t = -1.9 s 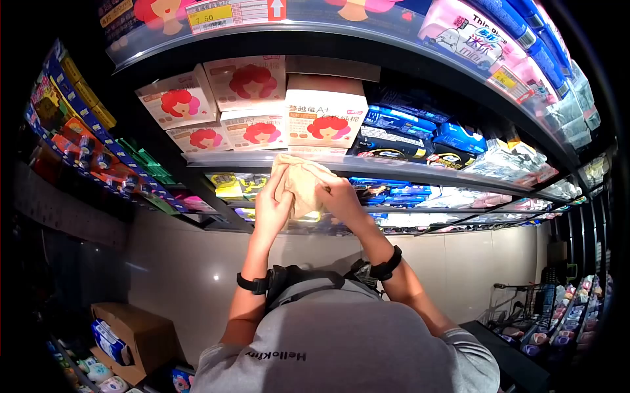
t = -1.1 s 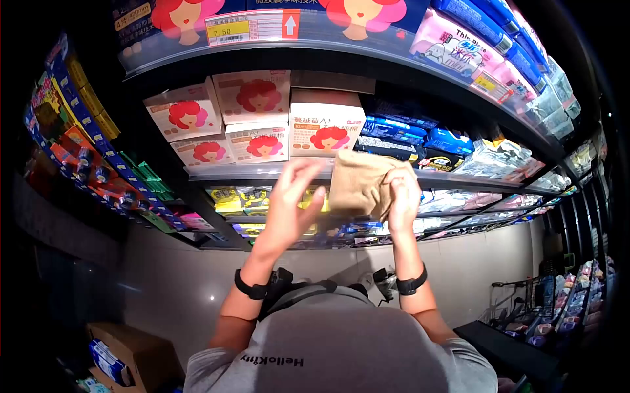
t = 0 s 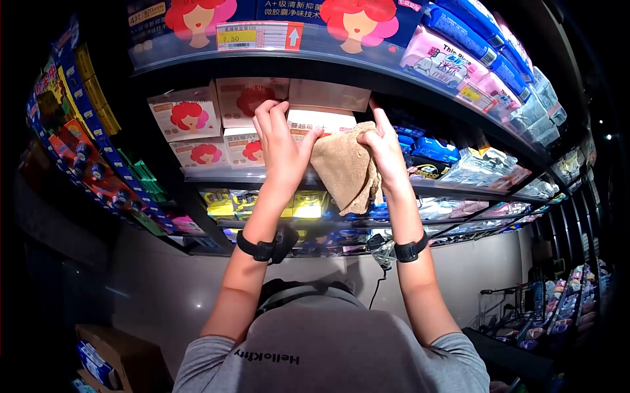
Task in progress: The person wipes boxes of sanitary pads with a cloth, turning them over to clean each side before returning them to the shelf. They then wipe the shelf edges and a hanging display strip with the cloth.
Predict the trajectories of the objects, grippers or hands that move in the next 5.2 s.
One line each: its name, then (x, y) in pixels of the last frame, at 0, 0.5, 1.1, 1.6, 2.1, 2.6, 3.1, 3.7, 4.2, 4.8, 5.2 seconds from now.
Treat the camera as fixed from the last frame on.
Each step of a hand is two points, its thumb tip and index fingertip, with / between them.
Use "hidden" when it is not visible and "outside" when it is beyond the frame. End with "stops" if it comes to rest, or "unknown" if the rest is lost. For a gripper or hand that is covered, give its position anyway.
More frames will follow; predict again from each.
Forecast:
beige cleaning cloth: (346, 167) (350, 183) (354, 217) (440, 230) (406, 198) (370, 231) (391, 226) (377, 239) (427, 259) (412, 216) (389, 240)
white sanitary pad box with red-haired woman: (329, 96) (337, 115) (339, 142) (356, 187) (365, 205) (336, 225) (360, 207) (356, 252) (380, 231) (395, 248) (381, 244)
left hand: (317, 127)/(287, 104) (293, 135)/(285, 130) (311, 177)/(309, 139) (343, 206)/(322, 164) (365, 239)/(354, 183) (329, 243)/(323, 175) (359, 228)/(339, 177) (354, 260)/(358, 218) (363, 244)/(362, 189) (382, 306)/(356, 214) (391, 293)/(328, 200)
right hand: (360, 131)/(363, 96) (374, 157)/(379, 127) (380, 194)/(383, 163) (409, 265)/(470, 235) (371, 229)/(415, 185) (353, 238)/(361, 193) (393, 211)/(401, 188) (362, 204)/(345, 209) (385, 248)/(402, 217) (378, 243)/(378, 217) (358, 249)/(352, 223)

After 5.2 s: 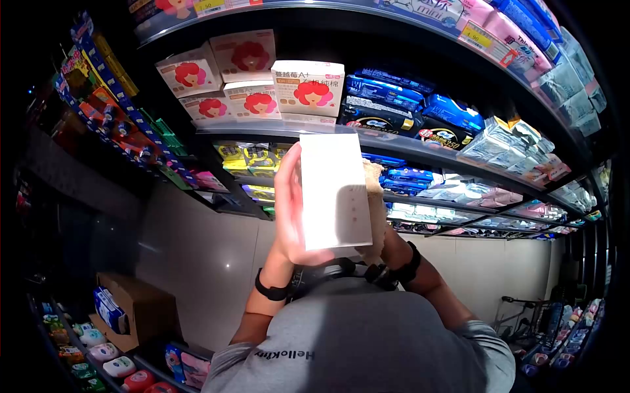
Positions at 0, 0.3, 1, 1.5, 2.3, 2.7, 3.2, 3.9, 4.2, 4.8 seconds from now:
beige cleaning cloth: (374, 201) (386, 202) (364, 203) (328, 244) (368, 187) (350, 175) (342, 167) (351, 167) (450, 106) (272, 152)
white sanitary pad box with red-haired woman: (335, 193) (340, 199) (301, 178) (331, 157) (331, 189) (302, 181) (301, 147) (299, 140) (285, 147) (305, 109)
left hand: (333, 255)/(287, 140) (342, 261)/(293, 143) (260, 213)/(256, 137) (286, 206)/(304, 139) (323, 203)/(307, 133) (297, 199)/(296, 126) (293, 163)/(312, 118) (283, 153)/(289, 105) (238, 134)/(275, 102) (234, 155)/(276, 111)
right hand: (334, 205)/(334, 177) (356, 211)/(354, 184) (337, 180)/(339, 152) (332, 230)/(334, 241) (368, 161)/(350, 125) (356, 170)/(364, 142) (351, 204)/(363, 145) (391, 126)/(377, 116) (491, 75)/(477, 57) (298, 170)/(297, 145)

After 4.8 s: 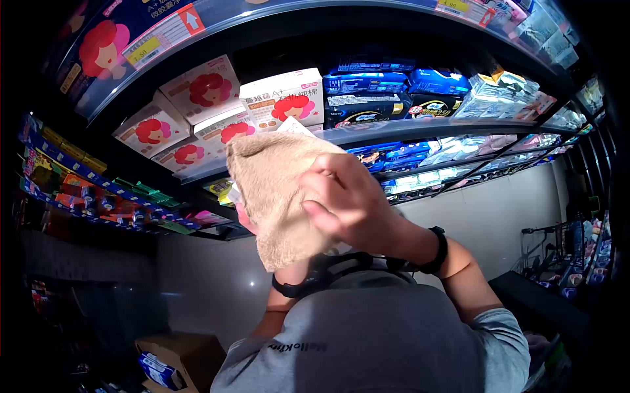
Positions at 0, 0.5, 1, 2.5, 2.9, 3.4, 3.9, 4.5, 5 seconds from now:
beige cleaning cloth: (278, 196) (371, 151) (351, 170) (383, 166) (355, 189) (346, 163) (346, 176) (346, 159) (324, 202)
white sanitary pad box with red-haired woman: (293, 133) (340, 198) (301, 192) (329, 173) (304, 167) (304, 157) (302, 159) (292, 158) (261, 168)
left hand: (237, 212)/(261, 143) (350, 230)/(305, 171) (271, 239)/(261, 151) (320, 204)/(319, 163) (315, 210)/(280, 159) (325, 193)/(269, 147) (302, 194)/(278, 148) (326, 209)/(269, 141) (234, 195)/(259, 153)
right hand: (311, 204)/(303, 182) (355, 206)/(352, 155) (340, 187)/(333, 162) (358, 188)/(362, 168) (341, 219)/(341, 179) (331, 197)/(331, 158) (325, 222)/(336, 159) (319, 200)/(328, 168) (306, 239)/(314, 170)

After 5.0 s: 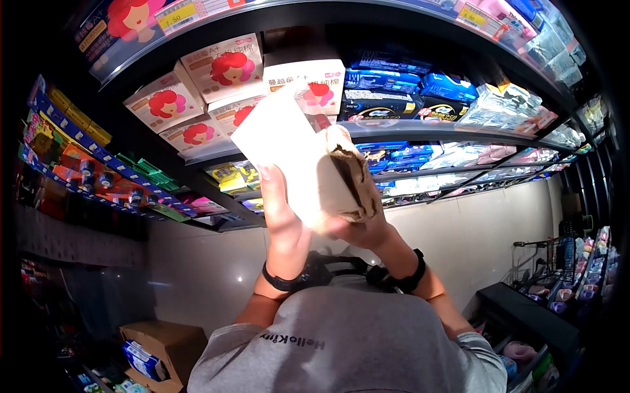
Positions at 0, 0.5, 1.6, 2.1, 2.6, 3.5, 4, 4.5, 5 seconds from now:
beige cleaning cloth: (343, 185) (339, 154) (367, 170) (395, 165) (388, 136) (349, 116) (333, 116) (348, 137) (337, 97)
white sanitary pad box with red-haired woman: (287, 142) (286, 156) (297, 156) (319, 125) (321, 89) (307, 57) (301, 47) (304, 39) (299, 42)
left hand: (260, 164)/(284, 129) (226, 174)/(269, 130) (260, 179)/(297, 137) (275, 163)/(249, 98) (316, 148)/(261, 69) (298, 67)/(260, 65) (288, 66)/(259, 65) (283, 94)/(259, 76) (305, 78)/(272, 50)
right hand: (322, 220)/(334, 153) (318, 181)/(335, 130) (342, 190)/(359, 149) (357, 179)/(375, 156) (354, 133)/(378, 106) (344, 104)/(349, 76) (336, 105)/(342, 58) (349, 126)/(355, 95) (326, 63)/(340, 42)

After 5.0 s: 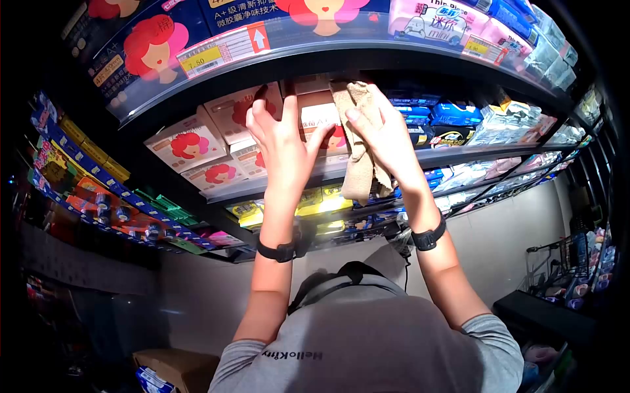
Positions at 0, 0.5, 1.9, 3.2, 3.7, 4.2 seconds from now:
beige cleaning cloth: (358, 140) (368, 149) (379, 159) (276, 183) (269, 178) (271, 179)
white sanitary pad box with red-haired woman: (317, 84) (325, 98) stops
white sanitary pad box with red-haired woman: (187, 141) (187, 141) (187, 141) (187, 141) (187, 153) (181, 154)
left hand: (326, 121)/(294, 95) (314, 127)/(288, 107) (302, 147)/(253, 119) (217, 159)/(186, 125) (217, 159)/(208, 134) (214, 159)/(213, 144)
right hand: (347, 108)/(356, 83) (375, 119)/(365, 108) (390, 144)/(389, 130) (282, 176)/(277, 163) (280, 168)/(272, 155) (281, 167)/(274, 155)

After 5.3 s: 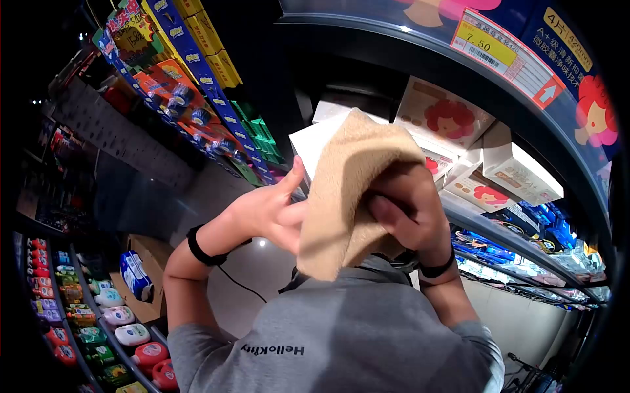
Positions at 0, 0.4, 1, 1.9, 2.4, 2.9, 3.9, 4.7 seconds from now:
beige cleaning cloth: (349, 187) (341, 173) (387, 223) (360, 177) (366, 178) (356, 193) (356, 203) (395, 206)
white sanitary pad box with red-haired woman: (315, 147) (307, 152) (317, 172) (276, 182) (282, 175) (270, 194) (289, 214) (320, 192)
left hand: (315, 207)/(338, 216) (324, 212)/(356, 205) (308, 186)/(341, 255) (285, 210)/(302, 274) (302, 207)/(322, 271) (296, 253)/(196, 167) (314, 250)/(218, 180) (353, 225)/(323, 190)
right hand: (372, 205)/(352, 183) (359, 198)/(353, 182) (371, 249)/(370, 226) (320, 221)/(321, 168) (337, 192)/(326, 178) (349, 185)/(329, 153) (340, 266)/(347, 179) (370, 232)/(363, 197)

